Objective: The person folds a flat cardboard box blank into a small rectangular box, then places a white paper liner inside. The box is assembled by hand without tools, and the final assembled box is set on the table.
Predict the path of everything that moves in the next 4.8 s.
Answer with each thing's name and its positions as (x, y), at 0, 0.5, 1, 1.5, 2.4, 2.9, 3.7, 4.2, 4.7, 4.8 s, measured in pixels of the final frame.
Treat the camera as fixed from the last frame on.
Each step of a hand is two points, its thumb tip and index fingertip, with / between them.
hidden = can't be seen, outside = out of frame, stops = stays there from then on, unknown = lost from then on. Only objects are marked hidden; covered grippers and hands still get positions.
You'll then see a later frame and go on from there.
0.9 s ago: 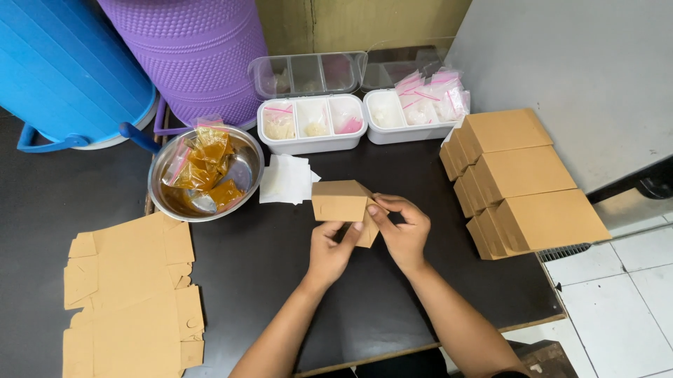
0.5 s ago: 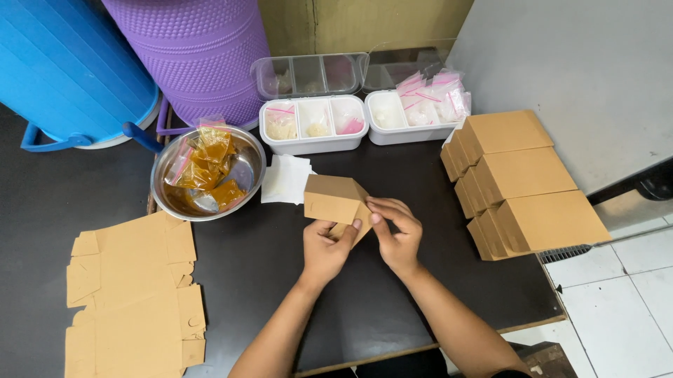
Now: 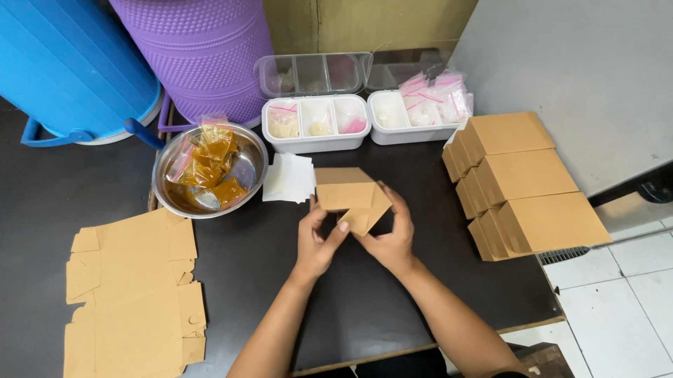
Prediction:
brown cardboard clamshell box: (351, 197) (353, 196) (352, 196) (355, 223) (380, 223) (374, 239) stops
white paper liner: (288, 178) (288, 178) (288, 178) (288, 178) (288, 178) (288, 178) (285, 179) (345, 186) (357, 202) (350, 213)
white paper sheet: hidden hidden hidden hidden hidden hidden hidden (337, 155) (341, 183) (342, 189)
left hand: (352, 220)/(351, 211) (365, 226)/(358, 219) (302, 195)/(307, 175) (313, 195)/(313, 179) (357, 266)/(339, 188) (333, 219)/(329, 218) (275, 202)/(268, 193) (337, 210)/(330, 200) (318, 206)/(319, 186) (321, 203)/(326, 187)
right hand: (349, 224)/(386, 188) (354, 224)/(394, 186) (375, 207)/(392, 176) (367, 243)/(377, 172) (412, 178)/(401, 176) (400, 181)/(391, 184) (400, 183)/(394, 181) (364, 219)/(377, 186) (390, 210)/(381, 202) (382, 216)/(373, 209)

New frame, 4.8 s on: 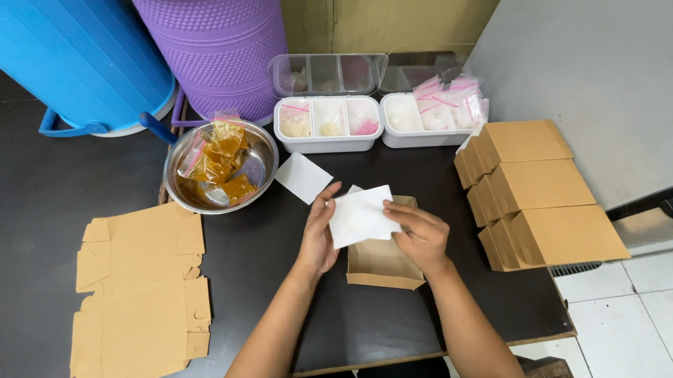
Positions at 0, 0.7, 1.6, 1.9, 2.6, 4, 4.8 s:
white paper liner: (363, 216) (366, 213) (375, 205) (387, 256) (386, 267) (395, 263) (388, 271)
white paper sheet: (354, 191) (335, 183) (303, 179) stops
left hand: (332, 204)/(338, 188) (306, 193)/(318, 178) (356, 226)/(367, 211) (355, 269)/(372, 266) (362, 271)/(363, 274) (371, 280)/(378, 276) (365, 295)/(357, 290)
right hand: (394, 220)/(385, 213) (391, 227)/(384, 222) (395, 211)/(394, 207) (407, 271)/(398, 263) (410, 286)/(398, 280) (415, 283)/(407, 275) (410, 287)/(404, 282)

